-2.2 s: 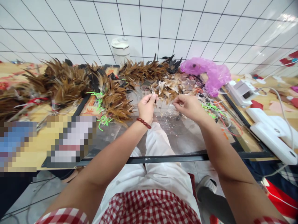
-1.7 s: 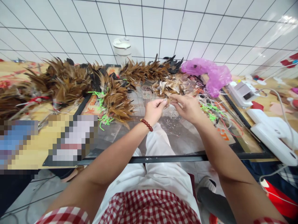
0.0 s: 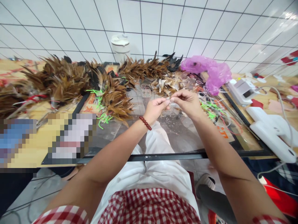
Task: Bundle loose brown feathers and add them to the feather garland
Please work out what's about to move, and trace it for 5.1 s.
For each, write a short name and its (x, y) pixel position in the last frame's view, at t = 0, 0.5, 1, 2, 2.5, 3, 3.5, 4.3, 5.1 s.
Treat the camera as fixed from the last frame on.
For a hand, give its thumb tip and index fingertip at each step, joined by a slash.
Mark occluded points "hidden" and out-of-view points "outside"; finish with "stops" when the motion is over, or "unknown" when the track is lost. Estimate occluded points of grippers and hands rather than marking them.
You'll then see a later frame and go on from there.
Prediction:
small bundle of brown feathers: (167, 102) (167, 103) (168, 105) (164, 103) (163, 103) (162, 103) (167, 102) (170, 103) (173, 108)
left hand: (172, 100)/(171, 104) (173, 99)/(170, 107) (174, 100)/(171, 107) (169, 98)/(169, 102) (167, 97)/(167, 100) (166, 96)/(165, 99) (170, 101)/(171, 103) (171, 106)/(172, 108) (176, 112)/(175, 115)
right hand: (171, 97)/(172, 98) (170, 101)/(167, 98) (170, 99)/(169, 101) (181, 100)/(180, 101) (178, 97)/(174, 98) (174, 96)/(171, 94) (172, 99)/(169, 94) (177, 95)/(179, 97) (176, 101)/(175, 97)

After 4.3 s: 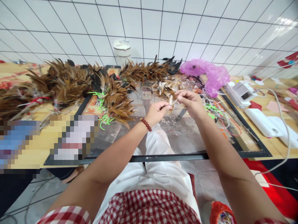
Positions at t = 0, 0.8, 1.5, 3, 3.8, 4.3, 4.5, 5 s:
small bundle of brown feathers: (170, 105) (173, 109) (161, 99) (152, 99) (161, 105) (163, 106) (163, 107) (163, 108)
left hand: (171, 107)/(172, 109) (176, 113)/(175, 116) (165, 101)/(166, 103) (153, 89)/(153, 95) (162, 97)/(161, 98) (168, 99)/(165, 103) (167, 99)/(165, 103) (170, 100)/(167, 105)
right hand: (177, 97)/(179, 99) (176, 103)/(175, 98) (179, 99)/(180, 99) (166, 111)/(158, 111) (167, 106)/(164, 106) (168, 100)/(166, 99) (169, 100)/(168, 102) (169, 101)/(168, 102)

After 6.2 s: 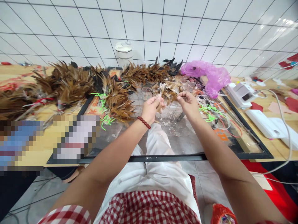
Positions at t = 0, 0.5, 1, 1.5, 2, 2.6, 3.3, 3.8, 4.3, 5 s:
small bundle of brown feathers: (159, 105) (164, 102) (166, 105) (167, 109) (167, 107) (154, 101) (157, 104) (156, 105) (157, 104) (167, 107)
left hand: (162, 97)/(162, 100) (166, 99)/(166, 103) (172, 103)/(168, 109) (175, 106)/(170, 112) (171, 104)/(169, 108) (154, 91)/(154, 95) (158, 95)/(158, 99) (158, 96)/(158, 99) (158, 96)/(158, 100) (168, 107)/(169, 111)
right hand: (177, 97)/(176, 98) (170, 104)/(165, 96) (170, 102)/(165, 97) (170, 104)/(169, 104) (171, 100)/(169, 103) (177, 111)/(169, 115) (183, 101)/(181, 97) (183, 104)/(181, 104) (183, 98)/(183, 97) (171, 104)/(167, 102)

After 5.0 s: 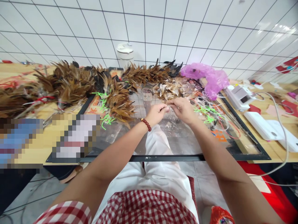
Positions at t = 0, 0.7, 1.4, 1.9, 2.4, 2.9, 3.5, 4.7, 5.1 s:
small bundle of brown feathers: (167, 108) (167, 105) (163, 102) (166, 104) (168, 106) (168, 111) (158, 102) (157, 103) (159, 104)
left hand: (168, 108)/(169, 112) (169, 106)/(170, 109) (165, 101)/(166, 103) (167, 102)/(167, 107) (168, 104)/(168, 110) (170, 105)/(171, 111) (156, 93)/(158, 96) (151, 96)/(152, 97) (155, 96)/(156, 97)
right hand: (171, 105)/(168, 103) (174, 99)/(173, 97) (174, 102)/(172, 104) (172, 100)/(171, 103) (171, 100)/(172, 104) (171, 101)/(172, 106) (178, 98)/(178, 96) (187, 102)/(183, 99) (186, 95)/(184, 94)

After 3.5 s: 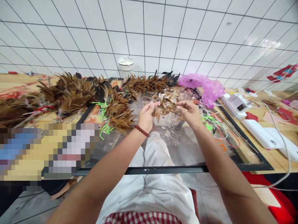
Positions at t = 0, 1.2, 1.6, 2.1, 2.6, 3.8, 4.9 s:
small bundle of brown feathers: (157, 111) (155, 112) (158, 113) (155, 116) (155, 116) (163, 117) (163, 117)
left hand: (155, 103)/(156, 105) (150, 105)/(151, 106) (154, 105)/(154, 107) (155, 105)/(155, 107) (157, 105)/(157, 108) (167, 110)/(166, 112) (166, 108)/(165, 110)
right hand: (176, 107)/(176, 105) (186, 110)/(181, 107) (184, 104)/(182, 102) (179, 113)/(172, 114) (176, 109)/(176, 112) (162, 116)/(167, 121) (166, 113)/(164, 113)

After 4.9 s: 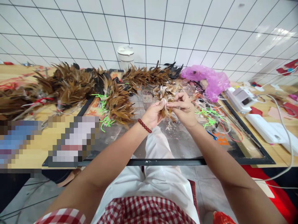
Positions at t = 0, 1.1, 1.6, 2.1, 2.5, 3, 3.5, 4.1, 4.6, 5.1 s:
small bundle of brown feathers: (165, 110) (162, 110) (157, 106) (161, 107) (164, 109) (166, 108) (167, 116) (157, 103) (154, 103) (163, 108)
left hand: (168, 100)/(167, 103) (167, 101)/(163, 103) (162, 96)/(160, 101) (165, 103)/(164, 107) (165, 107)/(164, 113) (168, 105)/(167, 110) (174, 107)/(173, 113) (154, 96)/(156, 98) (149, 95)/(152, 95) (162, 100)/(163, 102)
right hand: (169, 106)/(167, 106) (170, 104)/(169, 100) (168, 114)/(160, 114) (165, 113)/(164, 113) (168, 108)/(168, 108) (171, 103)/(168, 99) (171, 106)/(171, 108) (182, 111)/(179, 110) (179, 103)/(181, 103) (175, 101)/(175, 105)

